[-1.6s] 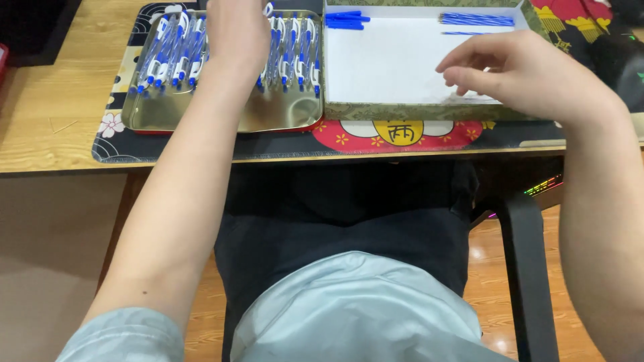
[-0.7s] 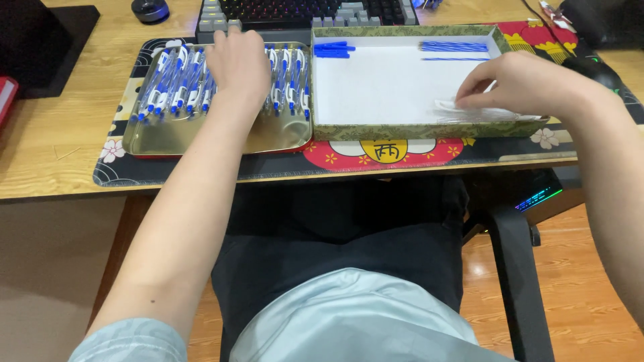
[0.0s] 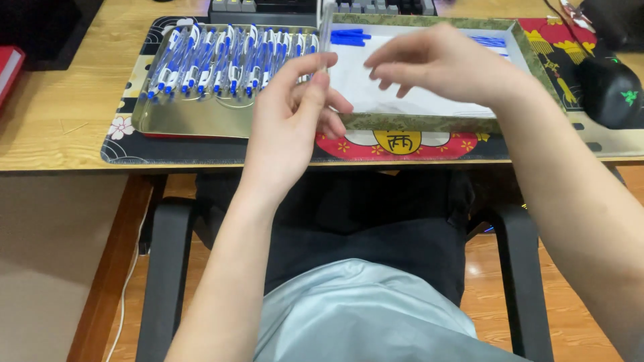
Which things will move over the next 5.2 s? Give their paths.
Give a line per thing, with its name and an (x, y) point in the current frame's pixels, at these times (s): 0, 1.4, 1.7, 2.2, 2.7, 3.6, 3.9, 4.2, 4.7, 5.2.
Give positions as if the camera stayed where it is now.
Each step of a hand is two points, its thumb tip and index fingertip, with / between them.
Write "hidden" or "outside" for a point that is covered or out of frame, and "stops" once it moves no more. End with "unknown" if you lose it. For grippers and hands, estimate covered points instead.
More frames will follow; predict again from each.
clear pen barrel with white clip: (325, 42) (327, 107) (327, 109) (333, 121) (347, 129) (348, 131) (348, 130) (347, 133) (328, 164) (311, 157)
black computer mouse: (610, 90) (603, 73) (607, 77) (611, 77) (625, 98) stops
left hand: (322, 73)/(340, 60) (330, 138)/(341, 121) (330, 140)/(341, 122) (334, 138)/(345, 132) (348, 146)/(360, 141) (346, 148)/(359, 150) (345, 147)/(359, 150) (346, 150)/(359, 142) (335, 163)/(343, 109) (326, 139)/(333, 131)
right hand: (380, 74)/(366, 73) (588, 78)/(617, 49) (592, 84)/(626, 63) (598, 69)/(627, 55) (522, 29)/(504, 28) (355, 111)/(353, 120) (354, 109)/(352, 117) (366, 105)/(368, 114) (360, 96)/(358, 104) (366, 94)/(363, 104)

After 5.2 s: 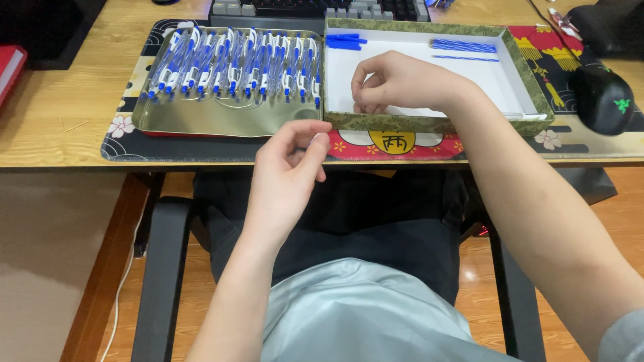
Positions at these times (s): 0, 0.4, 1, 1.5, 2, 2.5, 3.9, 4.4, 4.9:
clear pen barrel with white clip: (310, 155) (296, 149) hidden hidden hidden hidden (316, 155) (313, 156) (319, 157)
blue ink refill: (466, 58) (466, 58) (466, 58) (449, 60) (437, 62) (400, 63) (347, 138) hidden hidden
black computer mouse: (602, 99) (602, 99) (602, 99) (602, 99) (602, 99) (602, 99) (602, 99) (602, 99) (609, 79)
left hand: (324, 137)/(331, 129) (316, 133)/(322, 124) (313, 124)/(316, 116) (324, 130)/(330, 122) (332, 134)/(339, 128) (342, 150)/(350, 140) (344, 147)/(346, 144) (341, 145)/(344, 141) (346, 147)/(349, 144)
right hand: (363, 95)/(360, 105) (336, 100)/(333, 104) (323, 121)/(314, 116) (386, 66)/(379, 56) (434, 66)/(437, 69) (408, 65)/(404, 62) (343, 121)/(324, 122) (576, 38)/(580, 43) (596, 63)/(604, 56)

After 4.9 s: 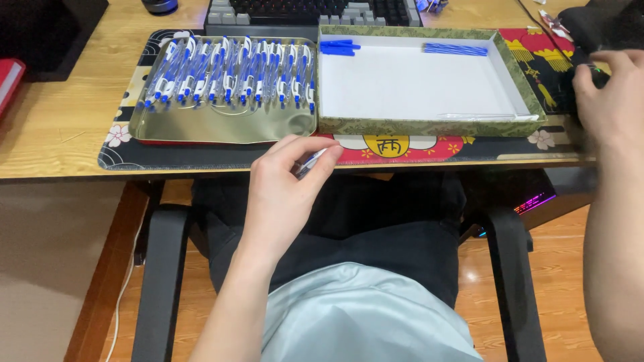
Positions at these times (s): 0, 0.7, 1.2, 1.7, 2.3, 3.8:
clear pen barrel with white clip: (310, 163) (310, 168) (305, 166) (302, 166) (279, 155) hidden
blue pen plunger: (337, 52) (337, 52) (329, 54) (329, 53) (324, 69) (275, 131)
black computer mouse: (594, 80) (551, 99) stops
left hand: (337, 152)/(339, 149) (334, 158)/(336, 156) (330, 156)/(332, 154) (327, 155)/(329, 153) (300, 142)/(302, 139) (304, 135)/(310, 125)
right hand: (585, 65)/(593, 57) (356, 58)/(360, 56) (353, 57)/(355, 54) (347, 57)/(350, 50) (350, 61)/(349, 65) (308, 126)/(313, 128)

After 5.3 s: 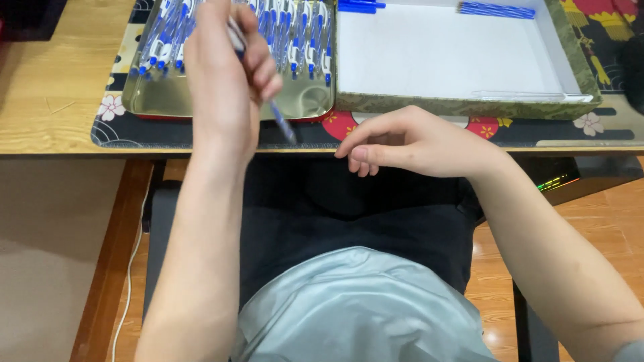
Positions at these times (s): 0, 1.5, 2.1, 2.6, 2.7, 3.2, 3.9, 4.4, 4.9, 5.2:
clear pen barrel with white clip: (260, 82) (288, 41) hidden hidden hidden hidden hidden hidden hidden hidden
clear pen barrel with white clip: hidden hidden (536, 98) (517, 96) (518, 96) (532, 74) (348, 35) (319, 96) (319, 105) (303, 148)
left hand: outside/(252, 35) (283, 46)/(295, 25) (293, 69)/(296, 44) (301, 62)/(296, 43) (301, 60)/(295, 41) (334, 49)/(335, 30) (315, 74)/(320, 51) (281, 101)/(288, 82) (278, 99)/(289, 87) (267, 98)/(290, 115)
right hand: (356, 155)/(338, 159) (363, 146)/(348, 153) (424, 128)/(403, 133) (495, 87)/(494, 88) (495, 95)/(493, 97) (505, 65)/(504, 68) (403, 43)/(387, 40) (352, 91)/(352, 94) (367, 88)/(366, 98) (365, 85)/(366, 92)

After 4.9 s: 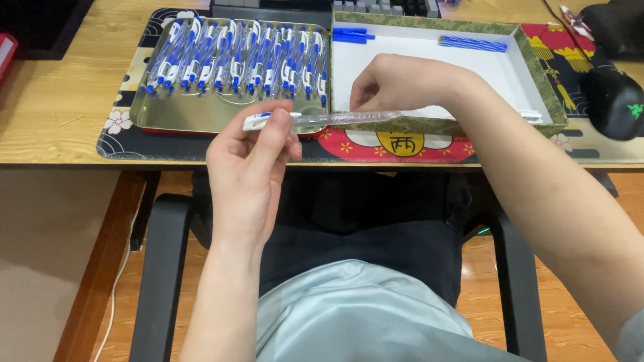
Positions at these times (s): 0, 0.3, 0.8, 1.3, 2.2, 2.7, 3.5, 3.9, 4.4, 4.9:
clear pen barrel with white clip: (322, 119) (309, 153) (316, 143) hidden hidden hidden hidden hidden hidden hidden
blue ink refill: hidden hidden hidden hidden hidden hidden (445, 69) (485, 58) (605, 27) (598, 46)
left hand: (283, 115)/(293, 105) (275, 113)/(293, 129) (332, 137)/(340, 125) (346, 141)/(355, 143) (339, 137)/(347, 135) (342, 138)/(354, 134) (344, 141)/(355, 138) (345, 141)/(356, 139) (352, 147)/(363, 143) (352, 148)/(363, 145)
right hand: (360, 109)/(359, 118) (358, 106)/(359, 113) (359, 86)/(361, 90) (347, 134)/(348, 135) (339, 131)/(346, 129) (399, 62)/(401, 52) (463, 73)/(453, 68) (489, 46)/(470, 55) (597, 33)/(598, 47) (590, 54)/(598, 64)

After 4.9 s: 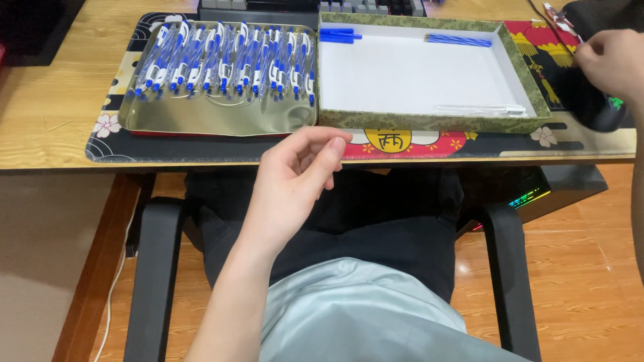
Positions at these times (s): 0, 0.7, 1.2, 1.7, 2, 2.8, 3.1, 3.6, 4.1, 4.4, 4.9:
blue ink refill: (582, 41) (591, 94) (569, 53) (568, 54) (566, 52) (563, 52) (562, 52) (562, 53) (561, 52) (522, 76) (400, 152)
black computer mouse: (596, 101) (596, 101) (585, 105) (584, 105) (582, 104) (579, 105) (578, 105) (579, 104) (579, 103) (585, 94) (585, 94)
left hand: (340, 144)/(351, 141) (340, 145)/(351, 141) (340, 145)/(351, 143) (342, 147)/(353, 146) (342, 146)/(353, 146) (341, 146)/(351, 144) (341, 146)/(351, 145) (342, 148)/(352, 147) (344, 149)/(354, 148) (354, 154)/(353, 157) (358, 158)/(363, 158)
right hand: (574, 50)/(582, 59) (565, 55)/(573, 67) (563, 56)/(573, 61) (564, 58)/(573, 61) (563, 54)/(570, 59) (560, 54)/(568, 65) (561, 54)/(570, 65) (561, 56)/(568, 61) (559, 55)/(568, 58) (566, 11)/(569, 22) (416, 160)/(396, 160)

